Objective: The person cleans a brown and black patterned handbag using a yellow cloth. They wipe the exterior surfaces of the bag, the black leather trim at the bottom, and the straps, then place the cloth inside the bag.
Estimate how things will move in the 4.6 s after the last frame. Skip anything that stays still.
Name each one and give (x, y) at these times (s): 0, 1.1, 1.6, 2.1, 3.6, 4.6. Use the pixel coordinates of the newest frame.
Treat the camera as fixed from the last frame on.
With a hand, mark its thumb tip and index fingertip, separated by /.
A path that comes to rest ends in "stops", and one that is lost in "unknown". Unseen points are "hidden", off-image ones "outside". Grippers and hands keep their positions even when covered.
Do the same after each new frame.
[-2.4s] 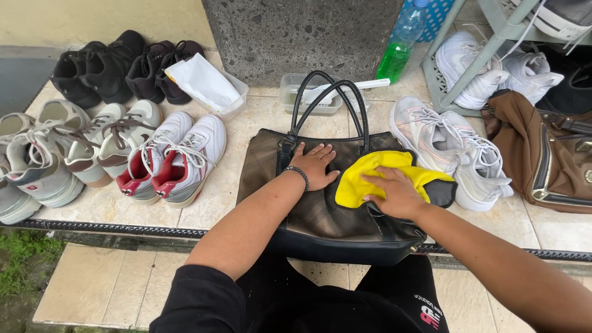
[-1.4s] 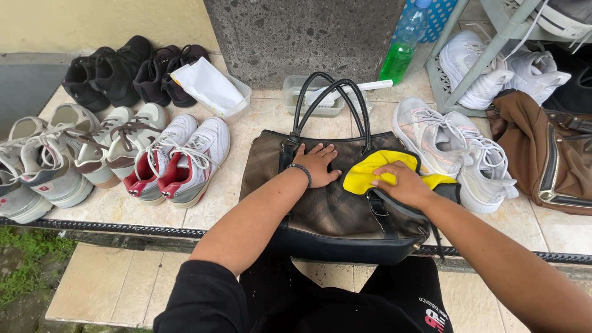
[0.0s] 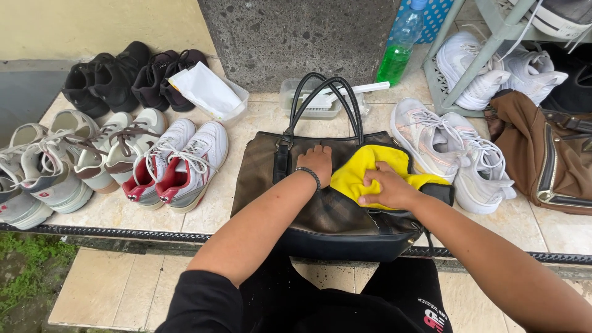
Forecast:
right hand: (359, 202)/(367, 187) (369, 192)/(370, 188) (370, 201)/(370, 195) (368, 203)/(374, 200) (366, 204)/(367, 200) (370, 197)/(372, 193)

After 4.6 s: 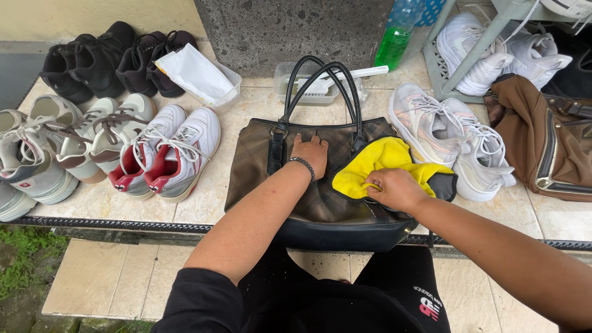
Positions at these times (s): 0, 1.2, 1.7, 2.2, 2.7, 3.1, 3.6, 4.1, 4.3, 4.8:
yellow and grey cloth: (390, 171) (391, 174) (398, 166) (392, 163) (324, 169) stops
left hand: (317, 163)/(323, 145) (281, 182)/(267, 172) (283, 190)/(264, 181) (278, 196)/(270, 192) (274, 195)/(270, 188) (268, 193)/(263, 175) stops
right hand: (369, 189)/(371, 184) (370, 194)/(371, 188) (400, 160)/(395, 152) (375, 159)/(375, 161) (286, 166)/(286, 162) (279, 188)/(274, 183) (274, 186)/(271, 183) (278, 189)/(274, 186) stops

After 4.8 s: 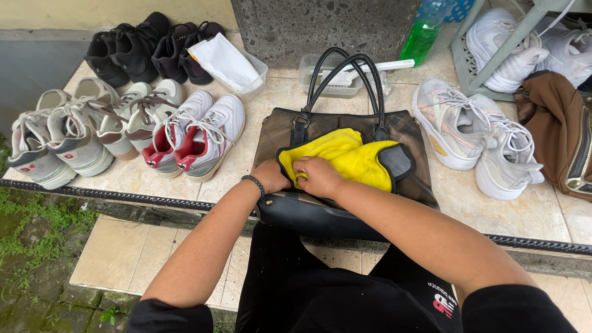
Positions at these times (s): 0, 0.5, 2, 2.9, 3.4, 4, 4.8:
yellow and grey cloth: (344, 161) (354, 166) (367, 164) (382, 181) (391, 195) (376, 198) (410, 178)
left hand: (291, 184)/(282, 171) (293, 184)/(288, 174) (326, 161)/(321, 143) stops
right hand: (300, 177)/(295, 174) (321, 154)/(316, 150) (337, 146)/(333, 131) (353, 200)/(342, 186) (341, 209)/(336, 193) (350, 227)/(352, 215) (395, 188)/(406, 201)

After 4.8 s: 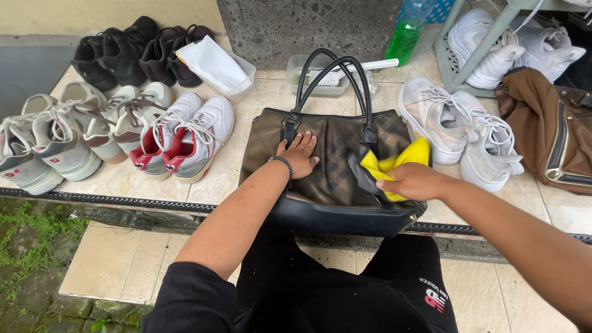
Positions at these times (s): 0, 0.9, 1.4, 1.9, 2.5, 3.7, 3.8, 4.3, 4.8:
yellow and grey cloth: (393, 170) (412, 166) (381, 216) (305, 219) (400, 203) (399, 151) (378, 159) (383, 189) (322, 193)
left hand: (317, 157)/(313, 139) (334, 206)/(331, 206) (330, 178)/(324, 183) (334, 176)/(338, 174) (333, 169)/(338, 169) (334, 179)/(331, 172) (333, 181)/(329, 171) (328, 193)/(324, 168) (264, 148)/(258, 134)
right hand: (380, 181)/(391, 192) (437, 156)/(422, 148) (374, 233)/(375, 204) (271, 248)/(259, 227) (379, 216)/(382, 188) (419, 123)/(412, 119) (375, 164)/(375, 142) (347, 190)/(347, 175) (265, 182)/(270, 180)

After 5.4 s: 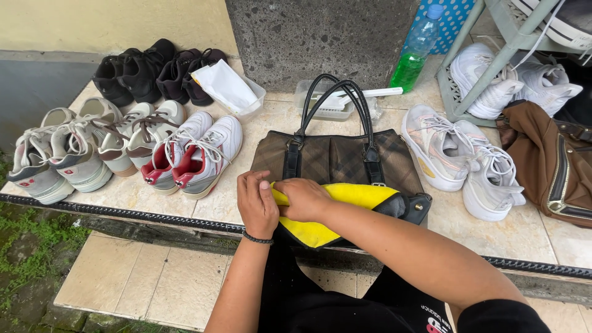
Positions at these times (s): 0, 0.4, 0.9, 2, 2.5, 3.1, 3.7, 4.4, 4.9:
yellow and grey cloth: (329, 211) (328, 211) (353, 215) (339, 214) (367, 221) (398, 221) (401, 229) (416, 222) (422, 224)
left hand: (261, 182)/(267, 174) (260, 187)/(268, 177) (266, 183)/(273, 177) (262, 185)/(278, 187) (266, 187)/(279, 190) (289, 184)/(293, 191) (311, 197)/(313, 199) (363, 217)/(347, 215) (365, 226)/(347, 218)
right hand: (277, 209)/(273, 192) (274, 208)/(273, 188) (307, 213)/(305, 193) (285, 219)/(279, 199) (318, 223)/(316, 212) (363, 232)/(358, 215) (364, 237)/(359, 223) (385, 238)/(376, 212) (403, 235)/(395, 205)

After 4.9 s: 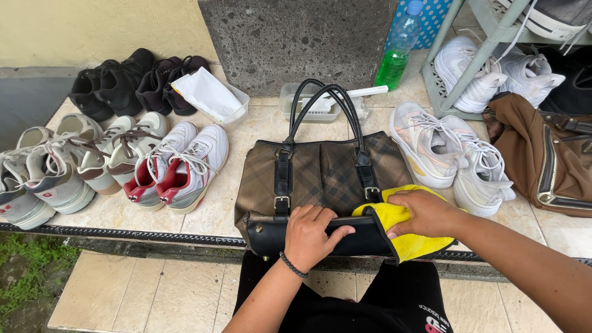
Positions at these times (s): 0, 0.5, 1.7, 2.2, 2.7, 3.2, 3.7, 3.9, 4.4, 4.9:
yellow and grey cloth: (409, 222) (415, 218) (416, 200) (420, 220) (391, 145) (411, 200) (422, 181) (447, 158) (462, 159) (419, 179)
left hand: (351, 229)/(333, 222) (348, 225)/(330, 219) (347, 225)/(331, 220) (352, 228)/(332, 222) (348, 225)/(329, 221) (344, 220)/(327, 222) (340, 212)/(323, 211) (351, 223)/(352, 209) (399, 197)/(392, 180) (379, 186)/(372, 166)
right hand: (391, 234)/(382, 204) (409, 216)/(404, 199) (419, 187)/(415, 188) (411, 204)/(398, 200) (371, 143)/(377, 118) (415, 178)/(403, 179) (430, 161)/(416, 163) (466, 135)/(456, 138) (481, 144)/(476, 140) (403, 190)/(408, 177)

